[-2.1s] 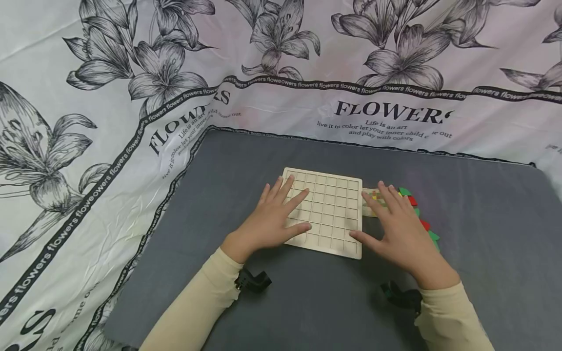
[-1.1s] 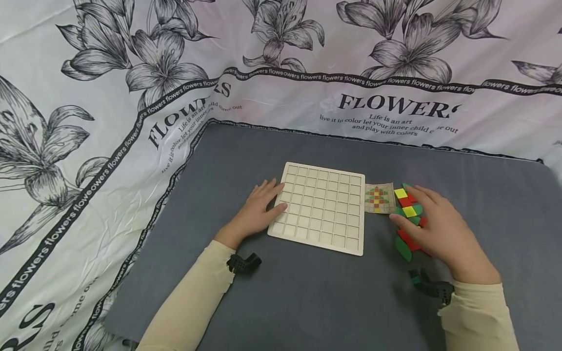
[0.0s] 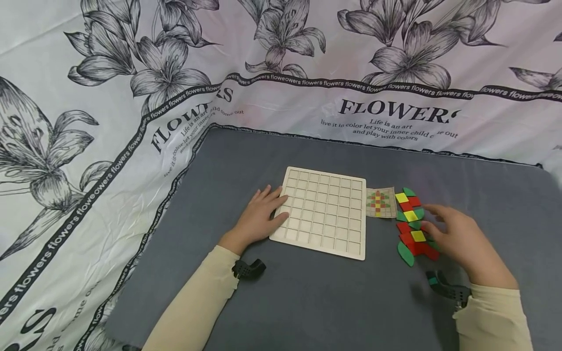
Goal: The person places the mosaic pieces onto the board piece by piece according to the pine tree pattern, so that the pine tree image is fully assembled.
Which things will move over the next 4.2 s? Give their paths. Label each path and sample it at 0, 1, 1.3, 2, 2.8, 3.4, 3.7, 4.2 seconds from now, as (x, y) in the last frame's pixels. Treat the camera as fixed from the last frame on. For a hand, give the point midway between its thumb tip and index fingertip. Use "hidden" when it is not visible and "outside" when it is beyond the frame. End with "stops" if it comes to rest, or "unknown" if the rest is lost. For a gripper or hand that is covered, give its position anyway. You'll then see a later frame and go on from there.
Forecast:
red triangle mosaic piece: (422, 248) (425, 249) (425, 246) (427, 245) (419, 233) (392, 206) (373, 197) (352, 187)
right hand: (424, 216) (429, 245) (426, 248) (425, 250) (420, 233) (395, 207) (379, 196) (356, 187)

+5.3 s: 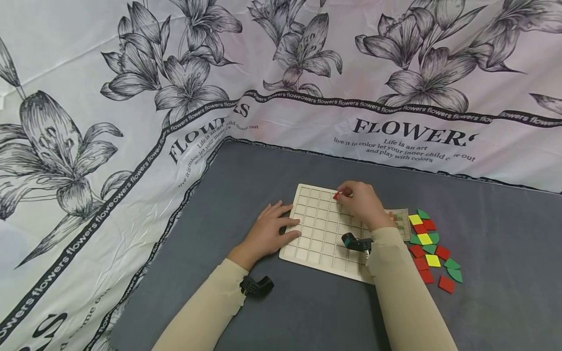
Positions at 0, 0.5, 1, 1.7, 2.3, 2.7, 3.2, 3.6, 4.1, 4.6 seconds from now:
right hand: (341, 194) (337, 197) (338, 201) (341, 203) (359, 203) (380, 206) (405, 214) (418, 223) (420, 231) (421, 229)

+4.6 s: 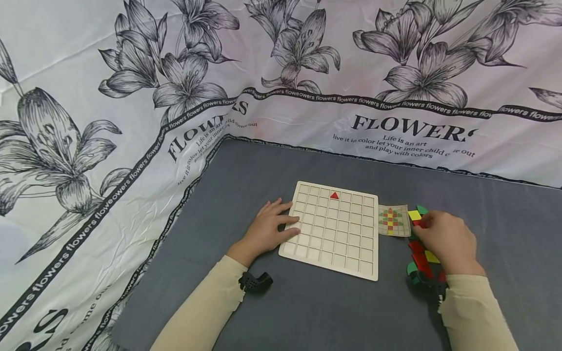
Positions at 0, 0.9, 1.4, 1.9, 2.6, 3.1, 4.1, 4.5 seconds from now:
red square mosaic piece: (418, 223) (404, 203) (365, 200) (337, 205) stops
right hand: (421, 225) (404, 206) (367, 203) (341, 207) (337, 205) (339, 207) (386, 195) (419, 193)

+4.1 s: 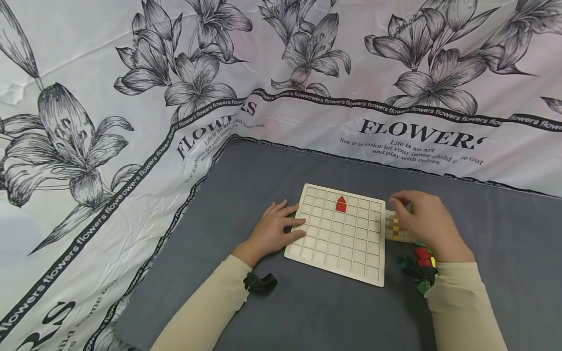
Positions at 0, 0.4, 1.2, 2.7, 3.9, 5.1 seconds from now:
green quarter-circle mosaic piece: (429, 216) (429, 216) (427, 215) (368, 202) (351, 210) (351, 210)
right hand: (392, 199) (426, 199) (430, 215) (371, 200) (354, 209) (428, 225)

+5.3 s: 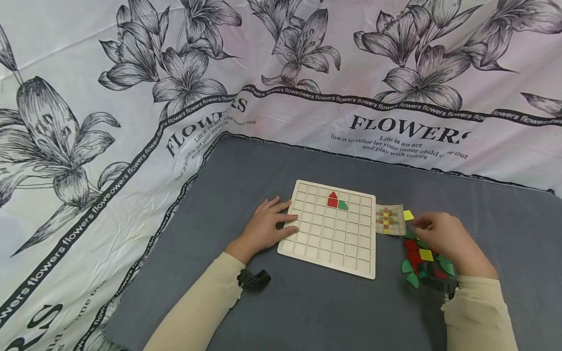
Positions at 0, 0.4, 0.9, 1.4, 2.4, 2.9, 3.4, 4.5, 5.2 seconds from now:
green quarter-circle mosaic piece: (410, 234) (409, 233) (408, 231) (414, 213) (344, 197) (322, 197) stops
right hand: (414, 227) (410, 232) (409, 232) (414, 213) (348, 194) (326, 195) (322, 199) (333, 206) (384, 212)

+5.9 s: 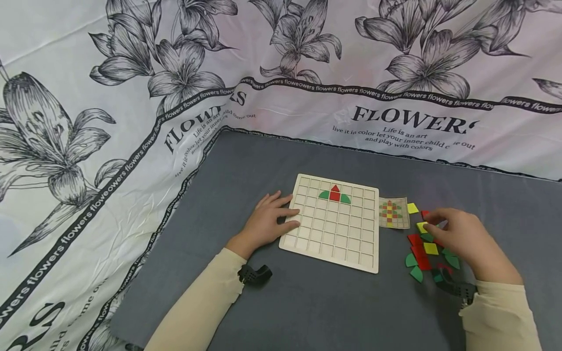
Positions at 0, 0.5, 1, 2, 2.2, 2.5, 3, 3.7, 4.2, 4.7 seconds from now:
yellow square mosaic piece: (422, 227) (422, 227) (424, 227) (423, 218) (408, 209) (375, 205) (339, 205) (332, 205) stops
right hand: (426, 224) (426, 228) (422, 229) (422, 218) (410, 213) (377, 207) (341, 206) (335, 208) (336, 209) (349, 210)

